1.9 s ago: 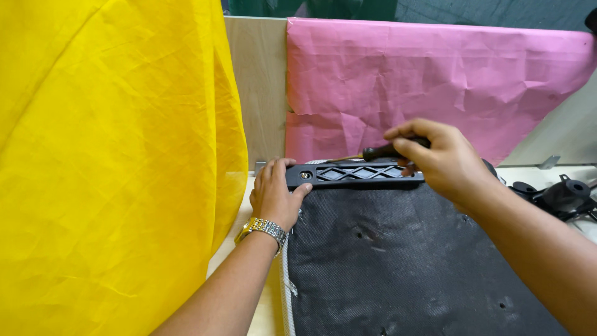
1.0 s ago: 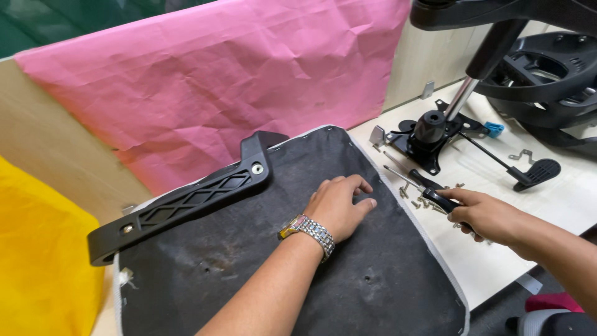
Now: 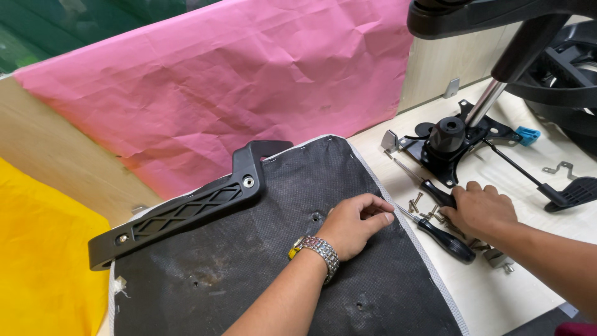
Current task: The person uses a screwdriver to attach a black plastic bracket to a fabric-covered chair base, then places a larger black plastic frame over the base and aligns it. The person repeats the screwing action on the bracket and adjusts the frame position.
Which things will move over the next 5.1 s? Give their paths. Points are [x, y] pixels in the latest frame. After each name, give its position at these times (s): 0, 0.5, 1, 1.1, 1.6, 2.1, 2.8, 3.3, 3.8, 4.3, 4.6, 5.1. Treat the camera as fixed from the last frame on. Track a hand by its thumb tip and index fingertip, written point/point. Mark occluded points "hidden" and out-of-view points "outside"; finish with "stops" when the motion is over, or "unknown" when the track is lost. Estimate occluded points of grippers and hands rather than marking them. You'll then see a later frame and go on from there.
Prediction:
long screwdriver with matte black handle: [432, 189] [388, 174] [143, 264] [103, 274] outside outside outside [12, 235] outside outside [24, 239] outside
left hand: [392, 217]/[391, 212] [307, 202]/[309, 199] [121, 247]/[117, 226] [110, 253]/[105, 234] [124, 252]/[115, 234] [131, 247]/[126, 226] [129, 248]/[120, 230] [129, 250]/[115, 226] [131, 249]/[119, 232] [130, 249]/[119, 233] [128, 251]/[120, 231] [135, 246]/[125, 230]
right hand: [441, 210]/[458, 198] [407, 198]/[411, 175] [173, 280]/[175, 240] [117, 285]/[125, 246] outside outside outside outside outside outside outside outside

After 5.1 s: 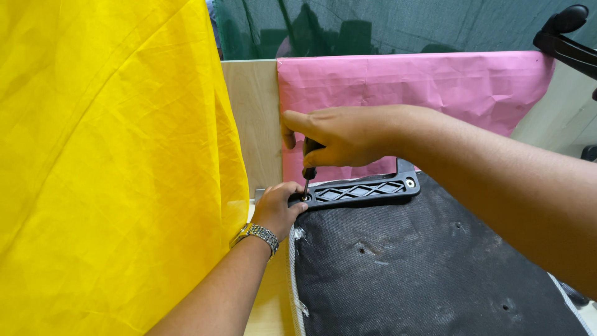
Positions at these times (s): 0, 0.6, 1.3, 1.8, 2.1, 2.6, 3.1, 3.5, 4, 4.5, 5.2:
long screwdriver with matte black handle: [310, 167] [318, 166] [320, 166] [323, 169] [323, 166] [316, 169] [315, 170] [312, 171] [311, 172] [310, 171] [311, 167]
right hand: [304, 167]/[292, 145] [312, 171]/[290, 142] [324, 159]/[295, 135] [317, 164]/[329, 153] [317, 159]/[334, 152] [312, 168]/[324, 151] [311, 168]/[324, 151] [306, 169]/[317, 151] [306, 169]/[301, 152] [305, 165]/[311, 149] [308, 167]/[298, 149]

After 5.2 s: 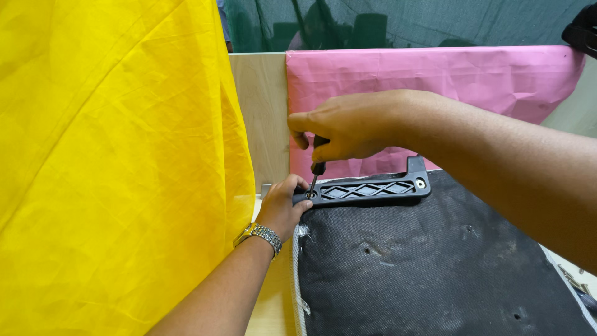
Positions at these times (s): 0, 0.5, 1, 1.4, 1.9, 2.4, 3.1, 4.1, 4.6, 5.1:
long screwdriver with matte black handle: [319, 163] [320, 167] [325, 168] [318, 163] [320, 166] [322, 165] [335, 166] [323, 163] stops
left hand: [309, 204]/[303, 188] [310, 204]/[305, 190] [310, 205]/[306, 192] [310, 205]/[305, 190] [309, 205]/[306, 189] [309, 204]/[305, 188] [308, 226]/[320, 188] [317, 221]/[318, 189] stops
right hand: [315, 164]/[306, 144] [325, 171]/[301, 155] [329, 176]/[284, 155] [307, 150]/[322, 140] [312, 153]/[311, 136] [341, 165]/[316, 154] [339, 162]/[333, 145] [326, 160]/[327, 143] [303, 144]/[307, 130] [311, 152]/[305, 139]

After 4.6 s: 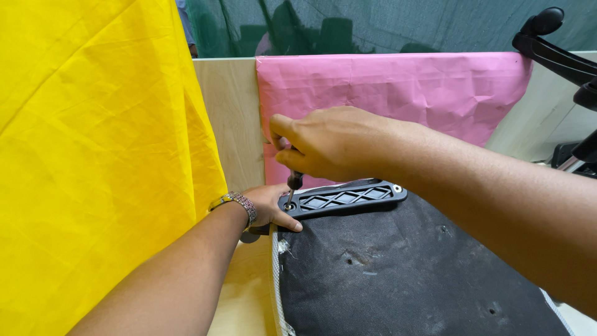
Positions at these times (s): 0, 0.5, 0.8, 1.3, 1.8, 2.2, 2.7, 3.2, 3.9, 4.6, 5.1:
right hand: [280, 156]/[283, 140] [290, 164]/[282, 149] [302, 176]/[287, 150] [295, 166]/[281, 146] [297, 159]/[294, 143] [309, 182]/[281, 151] [303, 186]/[270, 151] [306, 187]/[274, 163] [308, 195]/[274, 169] [310, 164]/[282, 142] [317, 182]/[263, 153]

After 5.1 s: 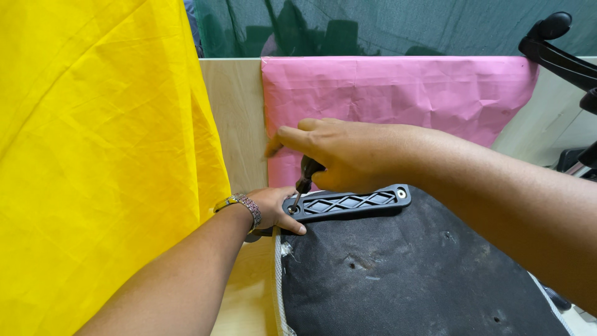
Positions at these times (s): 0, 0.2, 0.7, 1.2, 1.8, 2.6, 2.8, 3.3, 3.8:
right hand: [322, 182]/[270, 152] [308, 167]/[293, 142] [306, 174]/[296, 157] [317, 175]/[295, 146] [309, 169]/[304, 145] [316, 187]/[292, 168] [303, 159]/[303, 149] [311, 167]/[295, 147] [322, 174]/[312, 155]

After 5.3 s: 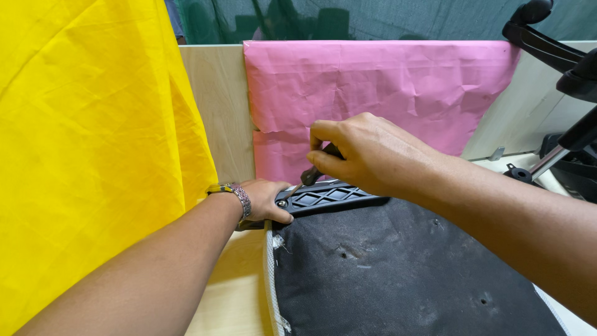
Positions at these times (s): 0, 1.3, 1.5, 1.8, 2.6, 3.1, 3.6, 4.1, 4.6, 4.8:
long screwdriver with matte black handle: [313, 173] [304, 183] [306, 183] [303, 180] [292, 181] [293, 186] [295, 187] stops
right hand: [314, 157]/[324, 154] [303, 184]/[310, 173] [306, 176]/[311, 170] [304, 175]/[310, 167] [298, 189]/[287, 174] [297, 188]/[277, 159] [309, 192]/[289, 165] [316, 193]/[282, 159] [311, 180]/[291, 150] [304, 197]/[265, 167]

